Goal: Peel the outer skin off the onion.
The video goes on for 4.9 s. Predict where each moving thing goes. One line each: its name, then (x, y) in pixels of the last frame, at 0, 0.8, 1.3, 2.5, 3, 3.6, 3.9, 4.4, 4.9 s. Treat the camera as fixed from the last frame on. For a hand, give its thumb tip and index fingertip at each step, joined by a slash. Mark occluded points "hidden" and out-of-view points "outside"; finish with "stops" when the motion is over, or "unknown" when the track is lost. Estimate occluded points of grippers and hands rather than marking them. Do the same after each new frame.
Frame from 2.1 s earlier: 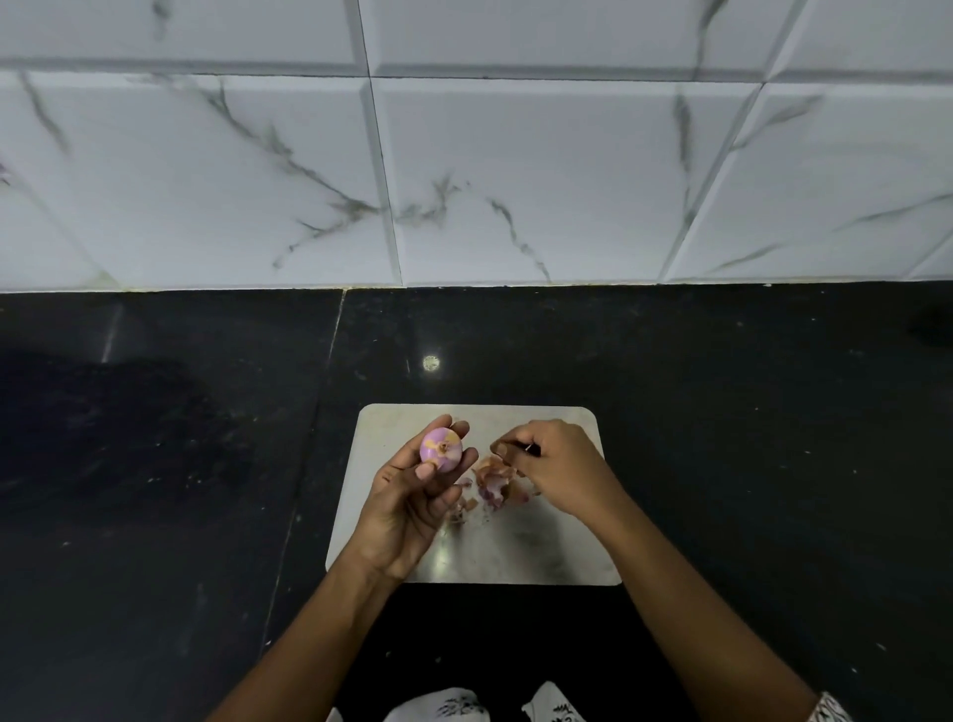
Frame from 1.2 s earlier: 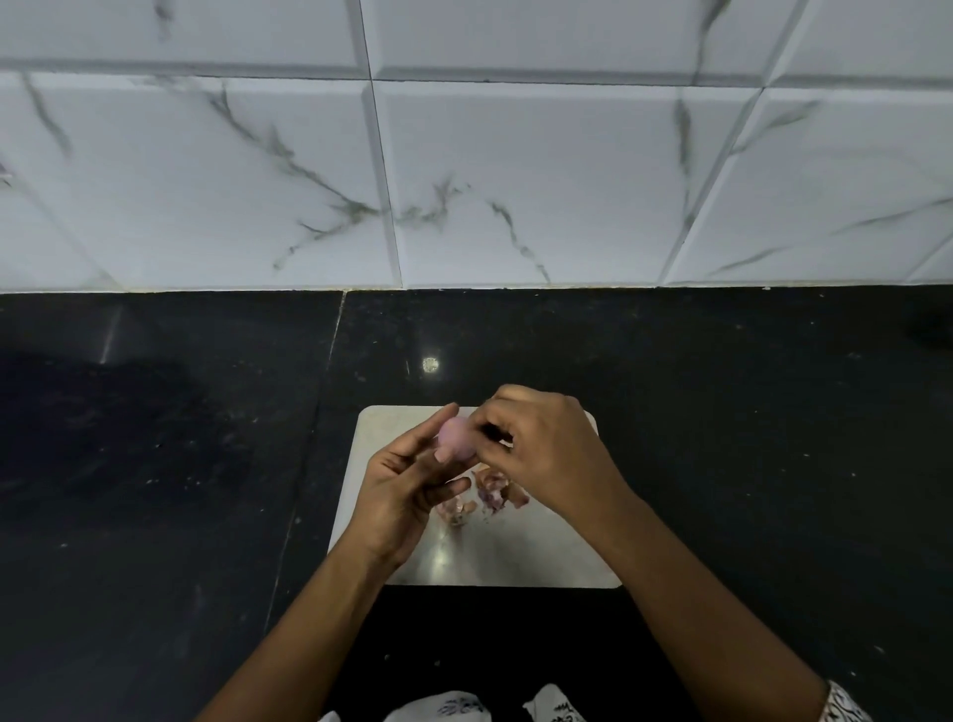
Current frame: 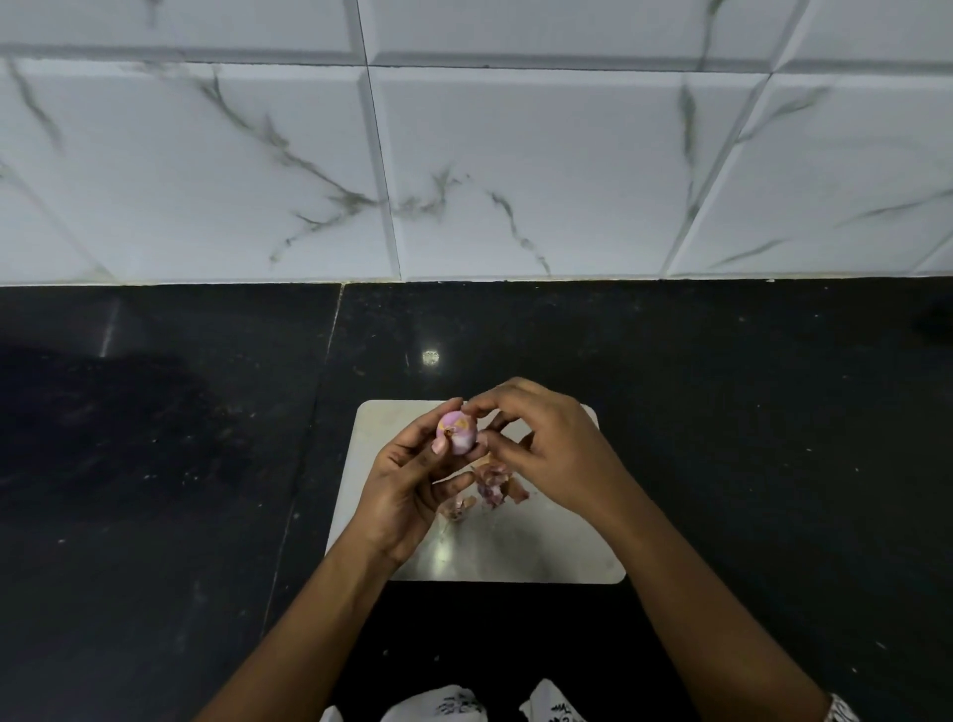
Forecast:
small pink-purple onion: (457, 432) (458, 434) (464, 427) (461, 415) (444, 415) (453, 423) (452, 420) stops
left hand: (458, 441)/(468, 405) (453, 441)/(478, 421) (463, 429)/(469, 408) (469, 430)/(463, 393) (435, 424)/(445, 397) (458, 440)/(455, 405) (460, 438)/(455, 403) (460, 426)/(449, 397) (465, 430)/(456, 399)
right hand: (477, 431)/(462, 405) (480, 427)/(482, 422) (476, 418)/(472, 395) (481, 401)/(486, 405) (511, 411)/(494, 414) (467, 415)/(462, 394) (463, 415)/(457, 389) (459, 428)/(470, 416) (459, 412)/(480, 419)

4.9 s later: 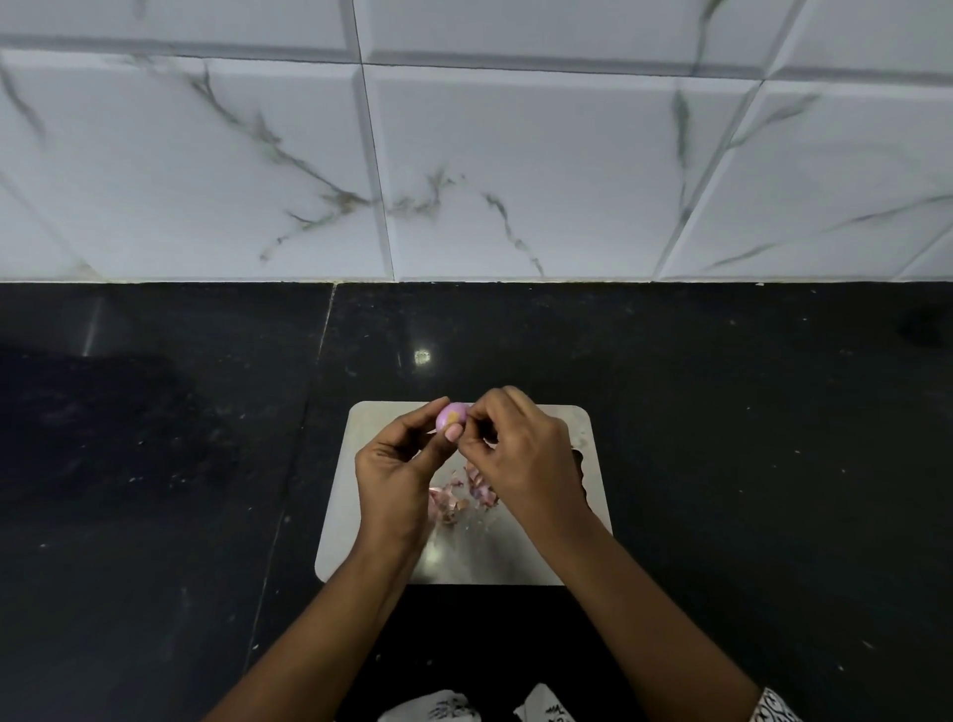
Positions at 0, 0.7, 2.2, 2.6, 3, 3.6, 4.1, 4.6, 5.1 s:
left hand: (460, 433)/(451, 402) (444, 420)/(444, 395) (458, 439)/(460, 413) (461, 436)/(460, 405) (465, 439)/(460, 405) (458, 436)/(456, 404) (467, 441)/(456, 405) (466, 434)/(459, 407) (457, 444)/(438, 416)
right hand: (454, 415)/(475, 422) (473, 410)/(471, 406) (474, 422)/(471, 402) (462, 412)/(459, 393) (453, 412)/(462, 400) (481, 403)/(473, 395) (463, 402)/(461, 385) (471, 402)/(476, 402) (493, 424)/(490, 420)

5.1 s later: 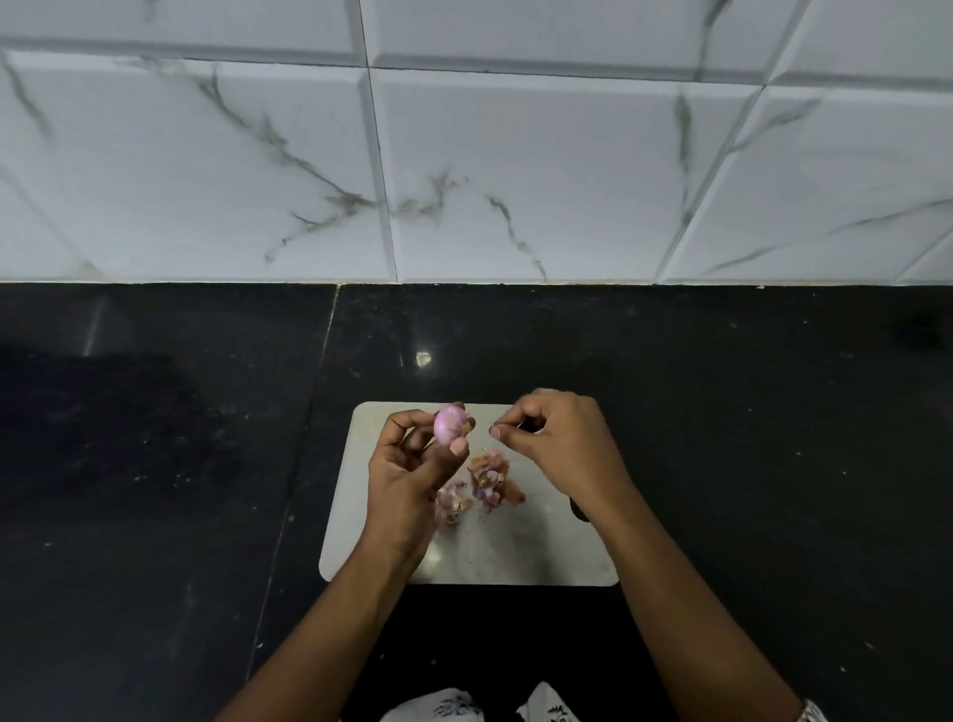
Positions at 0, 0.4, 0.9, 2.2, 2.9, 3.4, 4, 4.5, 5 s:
left hand: (462, 443)/(443, 416) (469, 451)/(446, 406) (468, 444)/(452, 404) (438, 421)/(455, 405) (444, 415)/(468, 417) (448, 429)/(477, 419) (453, 433)/(467, 411) stops
right hand: (497, 424)/(494, 420) (484, 410)/(469, 397) (443, 431)/(450, 415) (503, 413)/(504, 398) (465, 439)/(468, 407) (506, 414)/(505, 399) (457, 416)/(469, 407) (473, 428)/(472, 417) (475, 422)/(472, 413)

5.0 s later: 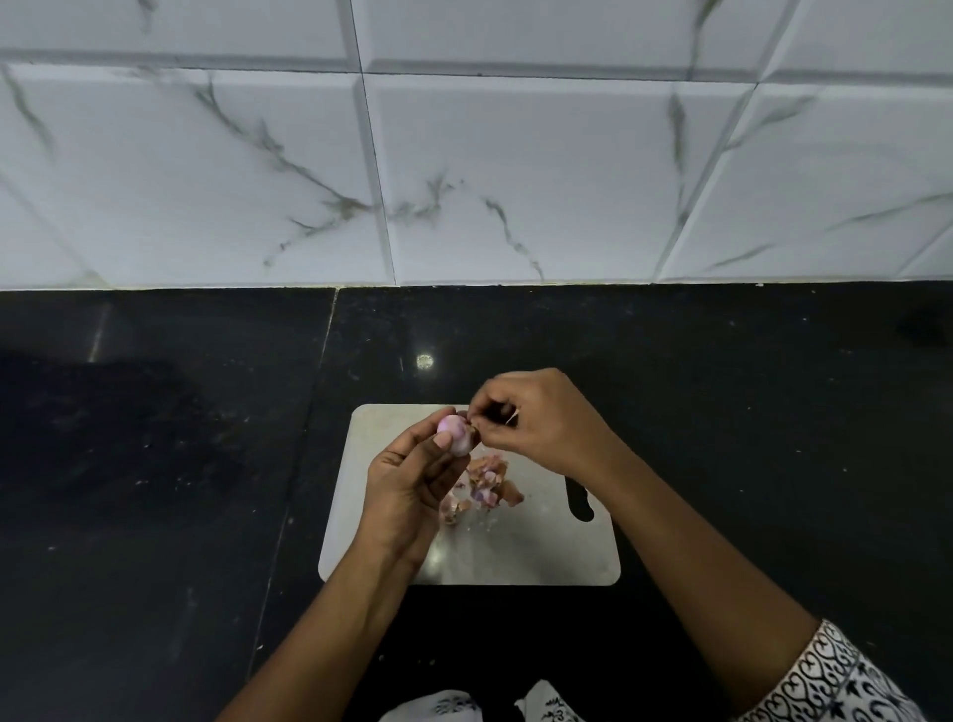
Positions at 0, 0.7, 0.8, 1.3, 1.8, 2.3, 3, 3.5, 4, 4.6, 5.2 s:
small pink-purple onion: (456, 435) (456, 434) (456, 437) (446, 430) (441, 425) (446, 418) (437, 419) (431, 417) (430, 420) (440, 429) (442, 434)
left hand: (448, 432)/(457, 411) (452, 431)/(460, 409) (454, 436)/(458, 411) (462, 438)/(450, 406) (452, 445)/(442, 402) (453, 429)/(456, 394) (435, 430)/(434, 394) (426, 425)/(437, 394) (453, 445)/(442, 397) (467, 453)/(453, 403) (432, 433)/(448, 414)
right hand: (470, 422)/(467, 413) (468, 444)/(479, 431) (466, 447)/(475, 435) (466, 420)/(461, 426) (455, 416)/(458, 411) (459, 403)/(464, 402) (485, 448)/(479, 436) (477, 434)/(467, 425) (437, 422)/(440, 404) (438, 424)/(444, 420) (487, 458)/(499, 446)

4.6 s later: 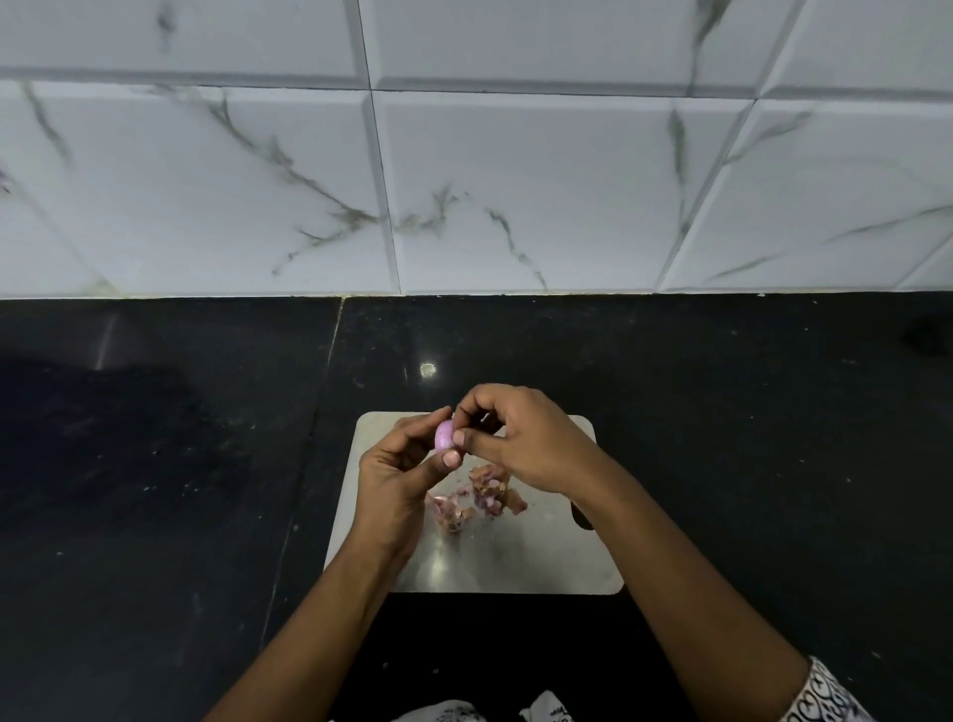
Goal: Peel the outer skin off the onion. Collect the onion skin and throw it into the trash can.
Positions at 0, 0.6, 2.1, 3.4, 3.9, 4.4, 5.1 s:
small pink-purple onion: (445, 436) (447, 442) (650, 445) (658, 457) stops
bunch of onion skins: (485, 496) (485, 496) (485, 496) (487, 491) (475, 499) (438, 506) (370, 449)
left hand: (472, 460)/(458, 411) (437, 440)/(453, 422) (424, 464)/(440, 443) (391, 442)/(417, 431) (398, 438)/(421, 435) (411, 385)/(465, 382) (365, 413)/(376, 419)
right hand: (443, 431)/(449, 427) (491, 466)/(503, 454) (644, 449)/(656, 428) (502, 464)/(469, 457) (507, 485)/(490, 476) (415, 414)/(400, 403) (486, 450)/(468, 434)

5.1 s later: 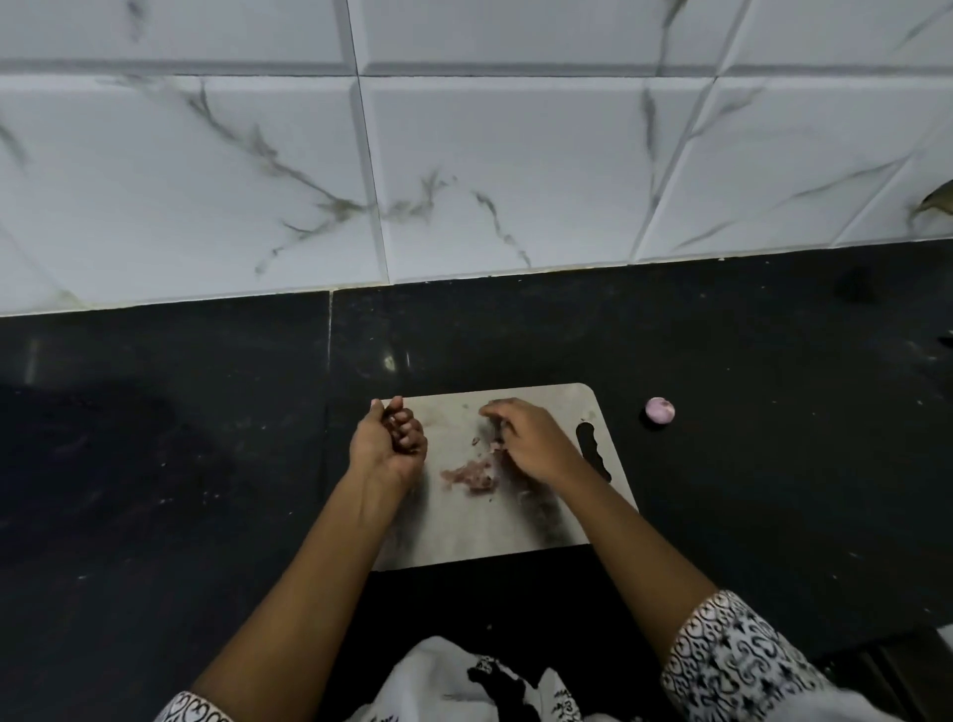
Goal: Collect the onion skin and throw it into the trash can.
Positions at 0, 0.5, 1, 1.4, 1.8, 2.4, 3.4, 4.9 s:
bunch of onion skins: (401, 432) (394, 448) (447, 432) (440, 416) (439, 428) (405, 432) (454, 440) (394, 472)
left hand: (383, 400)/(400, 403) (383, 426)/(399, 417) (428, 409)/(457, 401) (428, 406)/(463, 391) (417, 403)/(445, 393) (381, 405)/(409, 390) (431, 411)/(466, 402) (373, 444)/(402, 422)
right hand: (504, 422)/(484, 410) (500, 502)/(473, 486) (456, 415)/(437, 392) (432, 437)/(415, 408) (459, 401)/(438, 381) (479, 489)/(472, 489) (475, 387)/(457, 381) (521, 507)/(503, 466)

